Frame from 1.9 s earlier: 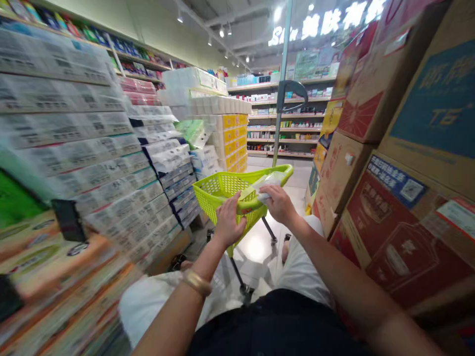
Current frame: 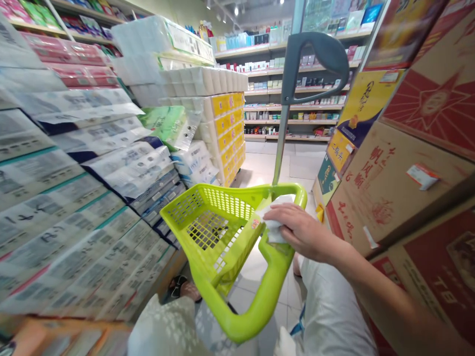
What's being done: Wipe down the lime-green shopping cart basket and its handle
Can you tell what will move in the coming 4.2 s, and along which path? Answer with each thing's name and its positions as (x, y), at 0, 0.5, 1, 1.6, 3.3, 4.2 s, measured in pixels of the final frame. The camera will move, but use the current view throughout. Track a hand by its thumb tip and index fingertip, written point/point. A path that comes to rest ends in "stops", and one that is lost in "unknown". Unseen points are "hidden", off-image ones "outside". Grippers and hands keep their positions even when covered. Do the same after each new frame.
lime-green shopping cart: (232, 235) (232, 235) (232, 235) (221, 231) (226, 249) (224, 246)
white cleaning wipe: (278, 218) (277, 216) (268, 244) (232, 315) (245, 266) (248, 311)
right hand: (283, 229)/(262, 224) (282, 226)/(264, 221) (275, 249)/(256, 242) (240, 343)/(215, 329) (233, 267)/(243, 263) (253, 336)/(233, 313)

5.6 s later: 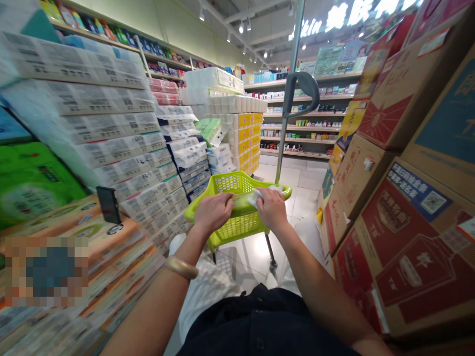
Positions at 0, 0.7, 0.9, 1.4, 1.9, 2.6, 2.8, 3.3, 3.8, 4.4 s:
white cleaning wipe: (256, 197) (244, 204) (256, 204) (266, 206) (261, 207) (270, 207) (286, 198) (283, 198) (275, 200) (274, 201)
right hand: (259, 198)/(254, 191) (248, 203)/(242, 197) (263, 202)/(256, 195) (272, 206)/(266, 198) (265, 209)/(261, 200) (274, 207)/(270, 199) (293, 198)/(288, 190) (288, 197)/(283, 190) (281, 197)/(276, 192) (280, 198)/(274, 193)

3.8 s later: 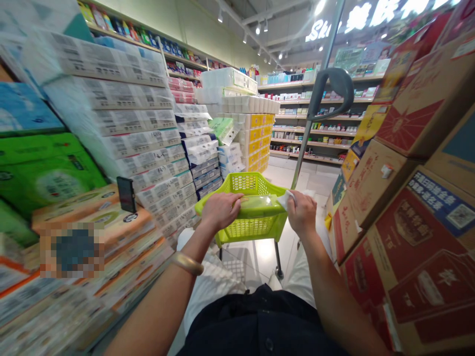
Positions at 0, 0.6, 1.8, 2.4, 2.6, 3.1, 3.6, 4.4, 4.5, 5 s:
lime-green shopping cart: (250, 207) (250, 207) (250, 207) (250, 208) (249, 208) (250, 208) (244, 211) (231, 211) (232, 208) (229, 201)
white cleaning wipe: (285, 201) (284, 202) (289, 200) (294, 198) (277, 208) (299, 200) (285, 216) (267, 185) (268, 172) (272, 153)
left hand: (240, 200)/(243, 197) (239, 201)/(241, 198) (240, 202)/(242, 197) (240, 202)/(243, 197) (239, 202)/(241, 197) (235, 202)/(239, 197) (207, 186)/(212, 178) (266, 216)/(260, 226) (264, 216)/(259, 227) (252, 181)/(258, 173)
right hand: (291, 198)/(286, 193) (290, 199)/(284, 194) (295, 197)/(289, 193) (300, 197)/(294, 191) (282, 208)/(277, 201) (305, 200)/(301, 195) (291, 217)/(284, 212) (269, 184)/(272, 173) (270, 166)/(275, 154) (289, 135)/(278, 141)

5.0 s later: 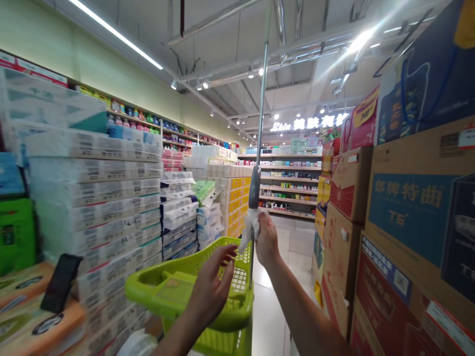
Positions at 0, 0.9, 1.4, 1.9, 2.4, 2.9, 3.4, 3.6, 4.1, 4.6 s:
lime-green shopping cart: (208, 287) (211, 293) (212, 295) (211, 298) (210, 295) (214, 296) (224, 290) stops
white cleaning wipe: (250, 227) (254, 187) (261, 185) (252, 242) (257, 274) (251, 277) (249, 286) (247, 295) (249, 301) (257, 284)
left hand: (232, 260)/(238, 249) (252, 220)/(251, 186) (253, 223)/(252, 186) (251, 227)/(249, 192) (241, 269)/(242, 244) (249, 285)/(252, 260) (241, 286)/(244, 268) (235, 286)/(240, 270) (238, 294)/(245, 276) (245, 298)/(251, 275)
right hand: (262, 213)/(255, 216) (260, 184)/(254, 164) (259, 170)/(251, 174) (256, 230)/(245, 236) (259, 265)/(252, 266) (255, 274)/(247, 270) (249, 287)/(244, 273) (249, 294)/(244, 278) (249, 311)/(248, 285) (258, 288)/(256, 280)

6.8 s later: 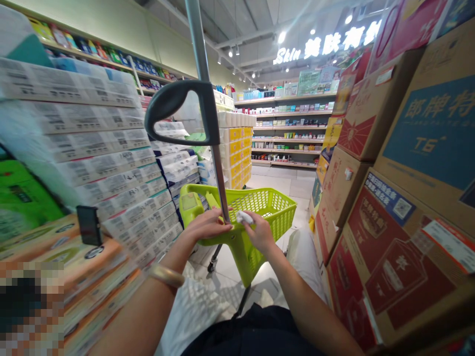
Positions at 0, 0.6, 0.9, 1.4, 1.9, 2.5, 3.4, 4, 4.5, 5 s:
white cleaning wipe: (244, 218) (232, 225) (233, 230) (232, 227) (233, 228) (236, 226) (239, 235) (245, 231) (245, 231) (233, 225)
left hand: (232, 228)/(233, 213) (233, 226)/(232, 224) (233, 224)/(230, 225) (232, 224)/(230, 221) (230, 223)/(228, 223) (227, 224)/(224, 227) (224, 225)/(225, 223) (225, 226)/(224, 229) (224, 227)/(223, 229) (219, 231)/(217, 229)
right hand: (243, 222)/(241, 213) (231, 235)/(226, 216) (234, 234)/(226, 218) (231, 232)/(224, 223) (235, 237)/(226, 224) (240, 234)/(230, 223) (244, 239)/(236, 232) (249, 236)/(242, 230) (250, 235)/(243, 230) (238, 234)/(229, 220)

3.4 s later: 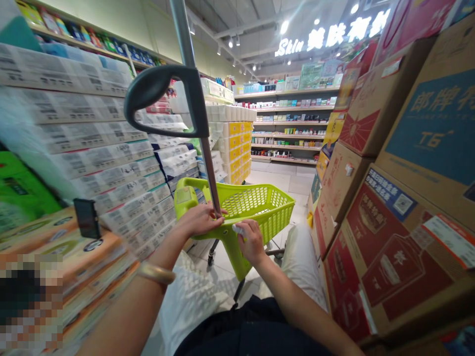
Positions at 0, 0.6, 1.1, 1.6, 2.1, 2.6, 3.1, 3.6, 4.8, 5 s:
white cleaning wipe: (238, 229) (244, 226) (245, 226) (232, 220) (237, 223) (226, 226) (240, 221) (233, 221) (232, 222) (248, 220)
left hand: (223, 220)/(225, 217) (224, 221)/(223, 223) (224, 221)/(223, 223) (218, 225)/(217, 223) (198, 227)/(182, 205) (220, 224)/(230, 206) (219, 222)/(222, 211) (221, 223)/(225, 211) (225, 224)/(227, 218) (226, 225)/(228, 220)
right hand: (243, 234)/(235, 227) (249, 231)/(242, 224) (249, 230)/(242, 224) (238, 229)/(229, 214) (239, 228)/(231, 217) (228, 232)/(220, 218) (243, 224)/(237, 216) (236, 225)/(230, 216) (235, 226)/(228, 216) (251, 223)/(244, 216)

